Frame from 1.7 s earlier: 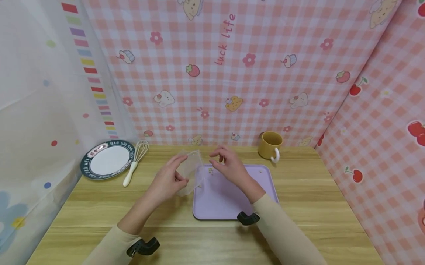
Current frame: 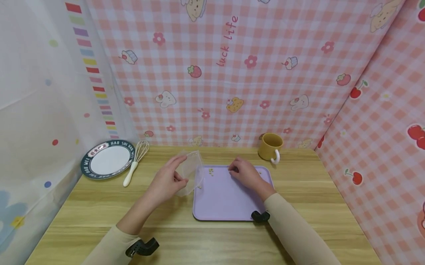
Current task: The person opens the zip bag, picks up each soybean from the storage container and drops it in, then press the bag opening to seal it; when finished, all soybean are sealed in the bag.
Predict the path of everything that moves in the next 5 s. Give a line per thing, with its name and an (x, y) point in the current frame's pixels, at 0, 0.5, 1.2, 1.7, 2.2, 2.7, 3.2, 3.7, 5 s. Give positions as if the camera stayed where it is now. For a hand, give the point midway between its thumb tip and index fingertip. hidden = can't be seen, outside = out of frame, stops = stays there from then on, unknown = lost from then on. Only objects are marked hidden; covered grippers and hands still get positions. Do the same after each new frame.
soybean: (230, 172) (227, 170) (205, 166) (195, 164) hidden hidden hidden hidden hidden
soybean: hidden hidden hidden hidden hidden hidden (230, 172) (230, 172) (220, 170)
right hand: (228, 170) (225, 169) (205, 165) (196, 164) (195, 163) (209, 163) (228, 169) (226, 169) (219, 169)

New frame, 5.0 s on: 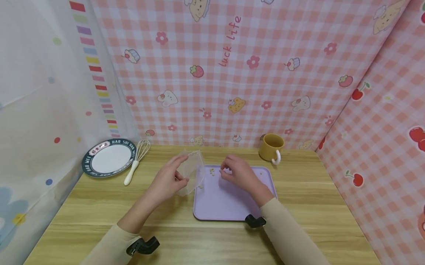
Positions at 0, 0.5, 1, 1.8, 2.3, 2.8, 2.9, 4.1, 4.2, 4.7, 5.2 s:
soybean: (221, 170) (205, 167) (193, 169) hidden hidden hidden hidden hidden hidden hidden hidden
soybean: (261, 174) (261, 174) (261, 174) (261, 174) (261, 174) (261, 174) (261, 174) (261, 174) (260, 173) (242, 170) (222, 166)
right hand: (220, 169) (206, 166) (195, 167) (199, 165) (228, 170) (257, 171) (258, 171) (258, 173) (256, 173) (241, 169) (221, 165)

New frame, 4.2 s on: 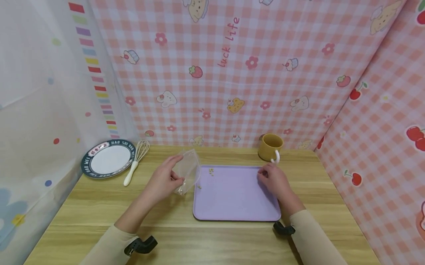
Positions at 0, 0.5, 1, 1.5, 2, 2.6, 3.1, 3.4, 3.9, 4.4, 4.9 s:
soybean: (259, 173) (242, 169) (221, 166) (197, 167) hidden hidden hidden hidden hidden hidden hidden
right hand: (256, 173) (240, 169) (220, 165) (198, 166) (193, 163) (199, 164) (208, 173) (203, 182) (200, 187) (202, 186) (205, 180)

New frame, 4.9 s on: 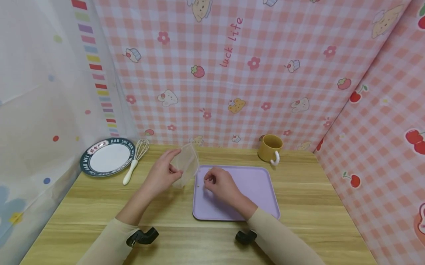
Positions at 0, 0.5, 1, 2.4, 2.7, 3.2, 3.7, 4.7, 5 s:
soybean: (205, 181) (203, 166) (193, 161) hidden hidden hidden hidden hidden hidden
right hand: (205, 180) (204, 165) (195, 161) (204, 172) (202, 178) (200, 183) (198, 185) stops

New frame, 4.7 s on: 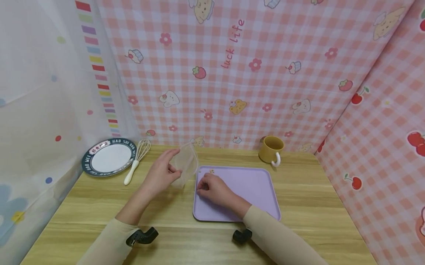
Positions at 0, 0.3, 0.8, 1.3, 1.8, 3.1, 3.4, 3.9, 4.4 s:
soybean: (197, 189) (197, 187) (201, 169) (191, 161) hidden hidden hidden hidden hidden
right hand: (198, 188) (198, 186) (201, 168) (192, 159) (191, 158) (212, 175) (211, 175) (212, 175) (207, 163)

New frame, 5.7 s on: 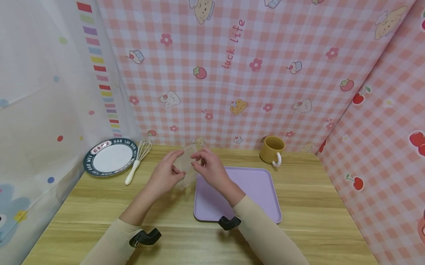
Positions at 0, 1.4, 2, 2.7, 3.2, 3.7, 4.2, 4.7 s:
soybean: (212, 173) (212, 173) (212, 173) (212, 172) (207, 163) (192, 158) hidden hidden
right hand: (192, 159) (213, 171) (213, 171) (212, 170) (208, 162) (193, 159) (191, 157) (199, 157)

